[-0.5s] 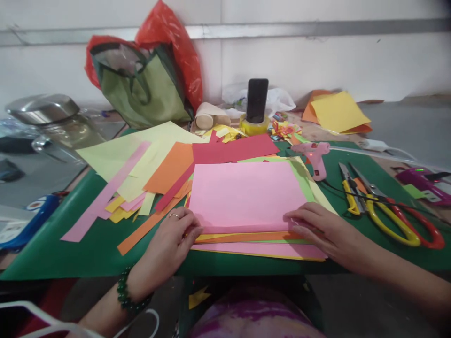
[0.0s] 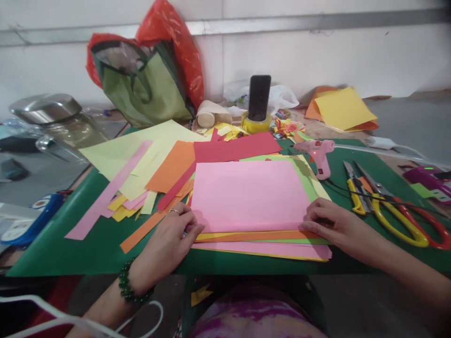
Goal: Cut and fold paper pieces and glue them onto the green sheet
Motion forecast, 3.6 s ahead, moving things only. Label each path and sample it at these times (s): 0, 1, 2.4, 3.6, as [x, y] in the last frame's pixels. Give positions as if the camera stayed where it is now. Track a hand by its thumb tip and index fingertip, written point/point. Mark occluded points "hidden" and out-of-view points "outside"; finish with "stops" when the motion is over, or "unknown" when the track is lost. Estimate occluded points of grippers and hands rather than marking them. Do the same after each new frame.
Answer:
left hand: [203, 220]/[192, 236] [199, 219]/[191, 234] [178, 249]/[203, 231] [243, 289]/[250, 229]
right hand: [300, 219]/[309, 232] [299, 221]/[310, 232] [306, 220]/[299, 204] [285, 242]/[262, 232]

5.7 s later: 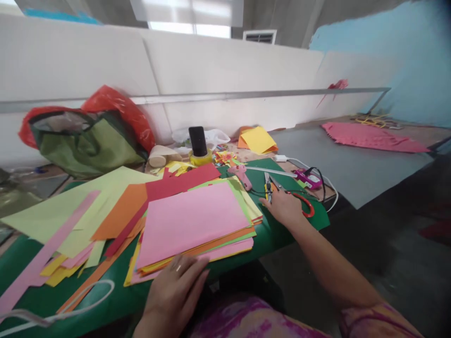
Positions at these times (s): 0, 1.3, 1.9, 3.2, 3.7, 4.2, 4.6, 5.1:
large pink paper sheet: [192, 220] [192, 220] [192, 220] [192, 220] [192, 220] [192, 220] [199, 212] [200, 213]
yellow and black utility knife: [268, 189] [290, 212] [243, 206] [205, 199] [243, 200] [274, 232] [270, 234] [274, 235]
pink hot glue gun: [240, 174] [240, 186] [246, 183] [266, 161] [270, 162] stops
left hand: [191, 285]/[204, 266] [222, 238]/[222, 239] [244, 206]/[250, 214] [205, 194]/[207, 199] [241, 219]/[237, 210] [236, 232]/[234, 241] [235, 231]/[240, 225] unknown
right hand: [263, 198]/[272, 200] [297, 220]/[291, 215] [250, 228]/[245, 215] [266, 168]/[272, 172] [251, 218]/[243, 196] [282, 243]/[277, 237] [280, 244]/[272, 234] [285, 242]/[275, 232]

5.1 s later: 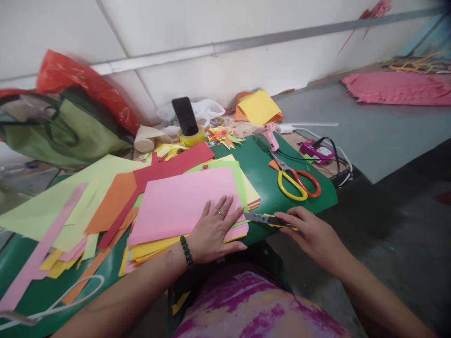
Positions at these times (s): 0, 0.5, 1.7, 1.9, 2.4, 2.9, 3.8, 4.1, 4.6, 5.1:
yellow and black utility knife: [271, 221] [273, 223] [267, 224] [267, 224] [264, 225] [262, 223] [265, 221] [262, 223] [264, 224] [255, 227]
right hand: [285, 225]/[274, 215] [286, 227]/[275, 217] [282, 227]/[271, 218] [281, 228]/[269, 219] [278, 228]/[267, 219] [275, 227]/[265, 219] [276, 226]/[266, 216] [273, 227]/[264, 217] [274, 228]/[264, 219] [266, 231]/[256, 222]

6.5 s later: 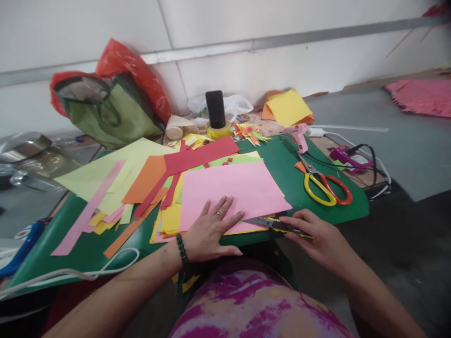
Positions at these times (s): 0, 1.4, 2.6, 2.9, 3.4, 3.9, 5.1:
yellow and black utility knife: [277, 225] [267, 229] [253, 233] [253, 234] [242, 238] [256, 232] [238, 234]
left hand: [244, 255]/[245, 211] [235, 261]/[237, 213] unknown
right hand: [286, 229]/[276, 219] [276, 233]/[265, 223] [262, 237]/[252, 227] [262, 237]/[251, 227] [254, 242]/[244, 232] [262, 238]/[255, 226] [244, 237]/[236, 228]

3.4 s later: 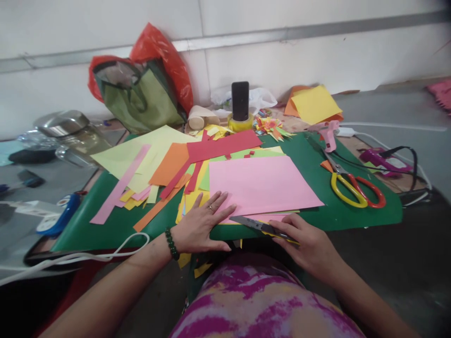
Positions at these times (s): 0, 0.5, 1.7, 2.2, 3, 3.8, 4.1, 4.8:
large pink paper sheet: [262, 185] [255, 181] stops
narrow pink paper strip: hidden [272, 208] [271, 208] [269, 208] [269, 208] [268, 208] [268, 208] [261, 220]
yellow and black utility knife: [265, 228] [277, 224] [253, 221] [250, 222] [238, 224] [239, 227] [239, 228] [275, 219]
left hand: [232, 253]/[236, 206] [229, 233]/[231, 201] [228, 255]/[230, 205] [221, 251]/[225, 204] [220, 255]/[224, 206] unknown
right hand: [278, 233]/[267, 223] [288, 230]/[279, 218] [268, 228]/[259, 219] [267, 228]/[259, 219] [258, 228]/[249, 220] [257, 230]/[248, 221] [256, 230]/[247, 221] [287, 220]/[278, 208]

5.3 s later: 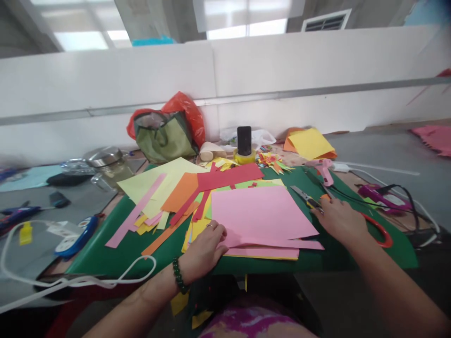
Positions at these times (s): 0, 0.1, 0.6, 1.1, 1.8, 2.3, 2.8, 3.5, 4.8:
large pink paper sheet: [261, 212] [261, 212] [261, 212] [258, 213] [220, 215] [166, 179] [163, 188] [169, 189] [169, 189]
narrow pink paper strip: [271, 242] [271, 243] [253, 245] [271, 229] [290, 203] [280, 203] [284, 205] [264, 183] [232, 212]
left hand: [225, 245]/[226, 241] [224, 247]/[228, 239] [228, 241]/[229, 226] [222, 207]/[215, 191] [186, 210]/[186, 207] [142, 200]/[138, 195] [147, 203]/[142, 205] [199, 203]/[196, 202] [231, 184]/[238, 210]
right hand: [315, 205]/[320, 207] [301, 209]/[303, 204] [272, 245]/[274, 248] [271, 235]/[279, 240] [313, 224]/[302, 217] [301, 227]/[292, 218] [307, 228]/[296, 219] [278, 203]/[269, 197] [228, 193]/[234, 198]

